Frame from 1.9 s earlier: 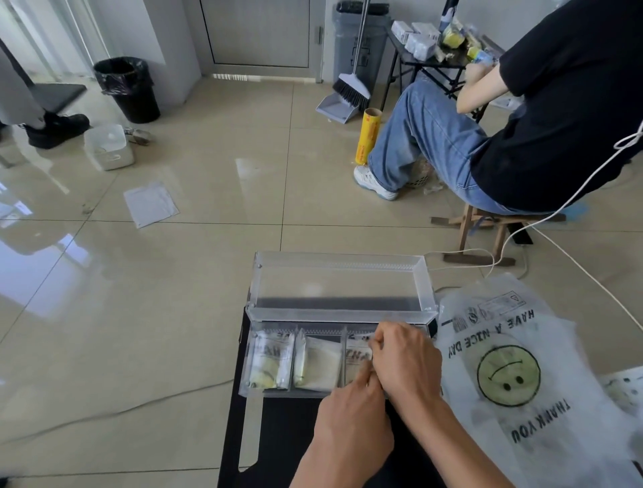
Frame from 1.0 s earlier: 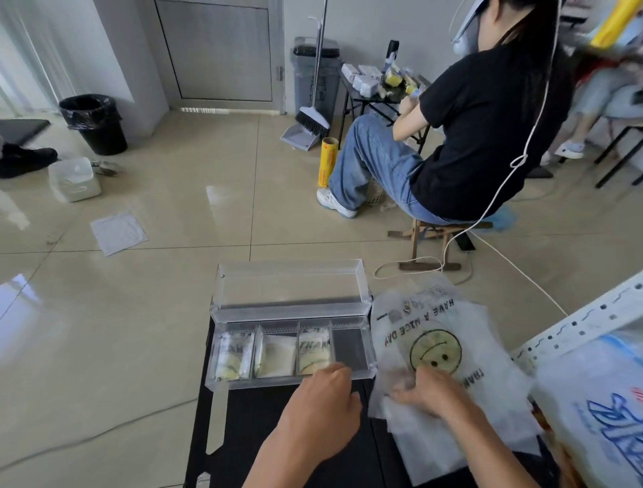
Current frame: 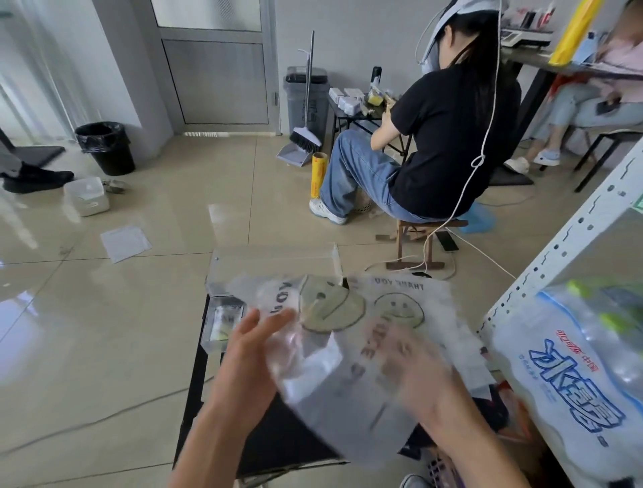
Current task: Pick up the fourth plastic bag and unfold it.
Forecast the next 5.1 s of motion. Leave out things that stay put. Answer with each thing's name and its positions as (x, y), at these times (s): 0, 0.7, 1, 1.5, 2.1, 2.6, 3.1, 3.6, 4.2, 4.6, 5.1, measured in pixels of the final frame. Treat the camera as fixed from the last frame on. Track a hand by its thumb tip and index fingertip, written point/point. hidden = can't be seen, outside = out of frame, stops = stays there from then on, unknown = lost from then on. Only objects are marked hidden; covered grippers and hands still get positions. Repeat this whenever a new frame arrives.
translucent smiley plastic bag: (337, 347) (337, 344) (330, 380) (317, 374) (313, 369) (301, 358) (311, 350) (309, 349) (305, 358) (305, 349) (320, 374)
left hand: (308, 333)/(306, 320) (269, 345)/(242, 294) (257, 347)/(270, 350) (243, 343)/(256, 318) (229, 331)/(253, 351) (237, 360)/(251, 322) (242, 345)/(253, 345) (254, 345)/(253, 337) (223, 339)/(243, 335) (253, 332)/(246, 303) (252, 347)/(259, 334)
right hand: (393, 329)/(380, 338) (400, 351)/(402, 306) (401, 335)/(383, 331) (390, 332)/(381, 318) (409, 317)/(390, 325) (381, 359)/(375, 324) (391, 315)/(397, 284) (376, 330)/(372, 305) (392, 318)/(388, 325) (376, 328)/(373, 315) (383, 319)/(372, 331)

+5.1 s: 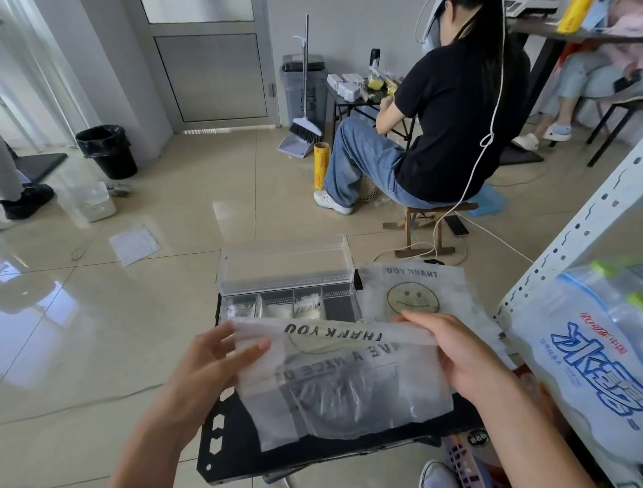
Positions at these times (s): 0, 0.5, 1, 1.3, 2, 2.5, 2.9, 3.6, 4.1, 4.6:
translucent smiley plastic bag: (340, 372) (323, 351) (324, 356) (320, 354) (314, 357) (317, 353) (316, 351) (324, 359) (327, 344) (328, 351)
left hand: (268, 348)/(275, 334) (244, 323)/(263, 326) (240, 317)/(262, 337) (249, 339)/(259, 325) (243, 336)/(249, 330) (240, 321)/(265, 323) (240, 339)/(253, 328) (229, 327)/(255, 334) (265, 344)/(267, 343) (262, 340)/(265, 340)
right hand: (399, 311)/(389, 324) (387, 324)/(382, 319) (385, 333)/(377, 328) (387, 321)/(379, 323) (380, 331)/(372, 327) (382, 317)/(376, 312) (395, 332)/(376, 325) (415, 310)/(402, 326) (396, 328)/(387, 322) (389, 314)/(393, 292)

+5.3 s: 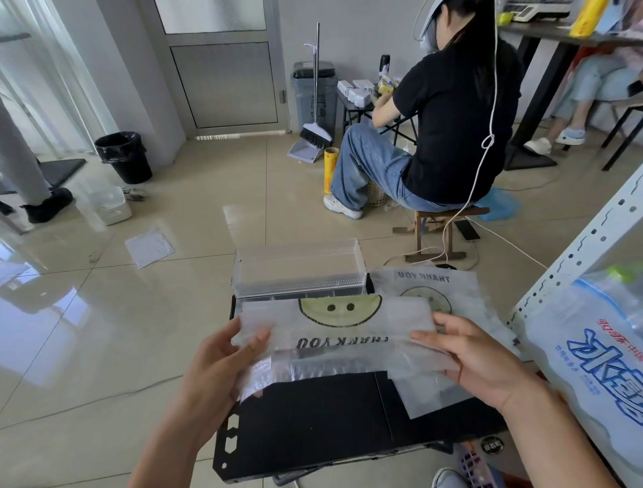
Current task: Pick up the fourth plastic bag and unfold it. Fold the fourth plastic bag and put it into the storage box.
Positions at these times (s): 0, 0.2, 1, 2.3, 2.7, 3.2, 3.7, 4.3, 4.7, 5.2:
translucent smiley plastic bag: (340, 335) (344, 334) (348, 351) (317, 424) (316, 424) (318, 428) (319, 427) (318, 429) (314, 430) (320, 430)
left hand: (267, 326)/(264, 310) (276, 364)/(282, 335) (277, 339)/(280, 357) (257, 431)/(244, 422) (254, 417)/(240, 416) (251, 443)/(258, 426) (253, 475)/(264, 440) (298, 456)/(295, 416) (312, 471)/(318, 424) (321, 466)/(309, 411)
right hand: (412, 338)/(397, 320) (416, 332)/(412, 317) (409, 344)/(407, 326) (373, 406)/(374, 402) (373, 407)/(374, 404) (376, 411)/(377, 407) (332, 443)/(327, 401) (327, 451)/(327, 404) (350, 418)/(357, 392) (350, 416)/(370, 406)

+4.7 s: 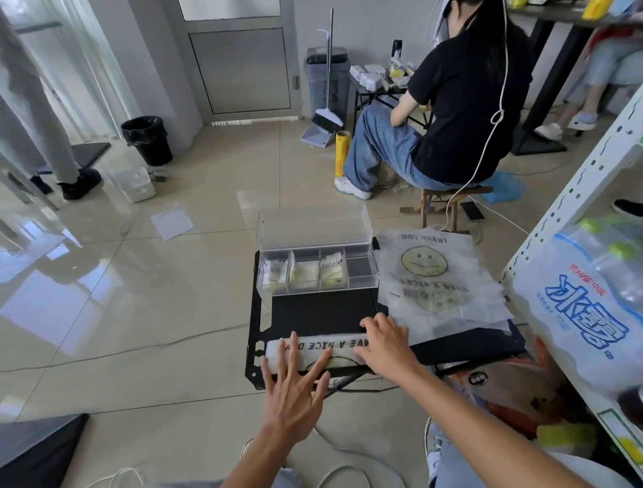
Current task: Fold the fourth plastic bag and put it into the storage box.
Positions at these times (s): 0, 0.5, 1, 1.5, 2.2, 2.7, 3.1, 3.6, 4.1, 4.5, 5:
translucent smiley plastic bag: (327, 350) (331, 350) (300, 350) (290, 359) (299, 354) (299, 351) (295, 356) (297, 358) (293, 358) (282, 356) (276, 357)
left hand: (325, 372)/(330, 344) (332, 370)/(322, 334) (336, 377)/(324, 353) (324, 385)/(324, 372) (323, 384)/(323, 359) (302, 431)/(284, 383) (302, 430)/(283, 372) (296, 410)/(289, 350) (299, 428)/(298, 360) (290, 419)/(285, 360) (290, 429)/(280, 367)
right hand: (356, 345)/(362, 326) (356, 343)/(373, 337) (298, 309)/(311, 337) (271, 364)/(281, 365) (263, 352)/(275, 340) (264, 354)/(278, 342) (305, 339)/(315, 319) (304, 360)/(326, 351) (303, 357)/(315, 350) (282, 346)/(292, 350) (282, 344)/(280, 358)

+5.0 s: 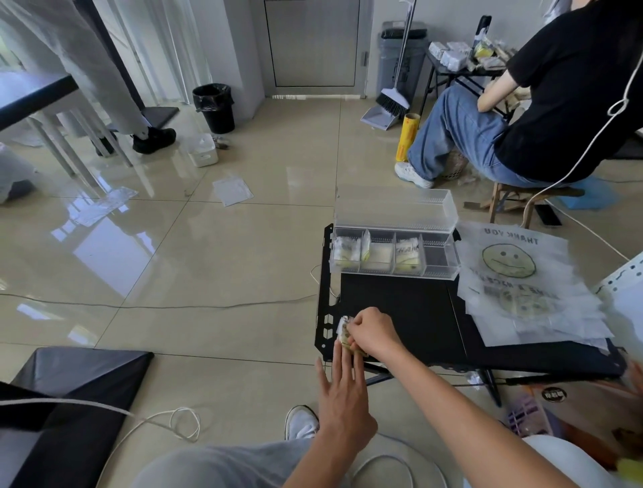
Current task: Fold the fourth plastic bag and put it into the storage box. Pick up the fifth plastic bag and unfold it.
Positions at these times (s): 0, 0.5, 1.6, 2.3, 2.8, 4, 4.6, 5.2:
translucent smiley plastic bag: (347, 333) (343, 336) (401, 291) (432, 253) (432, 252) (443, 248) stops
translucent smiley plastic bag: (512, 271) (512, 271) (512, 271) (512, 271) (512, 271) (509, 274) (508, 236) (471, 318)
left hand: (356, 405)/(351, 344) (348, 415)/(343, 349) (389, 276)/(387, 306) (399, 256)/(383, 238) (407, 261)/(390, 259) (425, 271)/(413, 263) (472, 235)/(501, 244) (423, 258)/(432, 263)
right hand: (352, 321)/(349, 334) (343, 318)/(350, 328) (396, 282)/(404, 294) (441, 243)/(444, 231) (441, 255)/(440, 252) (477, 284)/(491, 288) (549, 258)/(585, 280) (547, 288)/(532, 268)

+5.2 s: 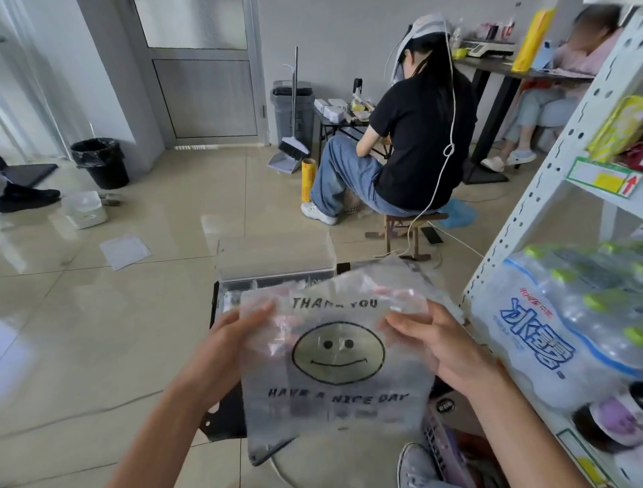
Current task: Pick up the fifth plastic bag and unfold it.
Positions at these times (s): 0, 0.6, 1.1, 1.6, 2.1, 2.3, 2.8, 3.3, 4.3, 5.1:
translucent smiley plastic bag: (339, 360) (333, 361) (318, 348) (310, 344) (307, 345) (311, 343) (315, 347) (310, 339) (310, 324) (312, 314)
left hand: (276, 312)/(289, 315) (247, 331)/(265, 337) (253, 310)/(260, 298) (240, 303)/(255, 302) (248, 320)/(255, 302) (248, 321)/(255, 305) (234, 310)/(251, 314) (249, 322)/(245, 295) (265, 337)/(272, 329) (266, 330)/(269, 326)
right hand: (388, 321)/(377, 302) (389, 307)/(395, 304) (378, 310)/(374, 293) (365, 322)/(365, 312) (369, 326)/(361, 299) (372, 314)/(363, 294) (386, 295)/(372, 300) (366, 315)/(364, 297) (362, 308)/(357, 299) (361, 301)/(363, 290)

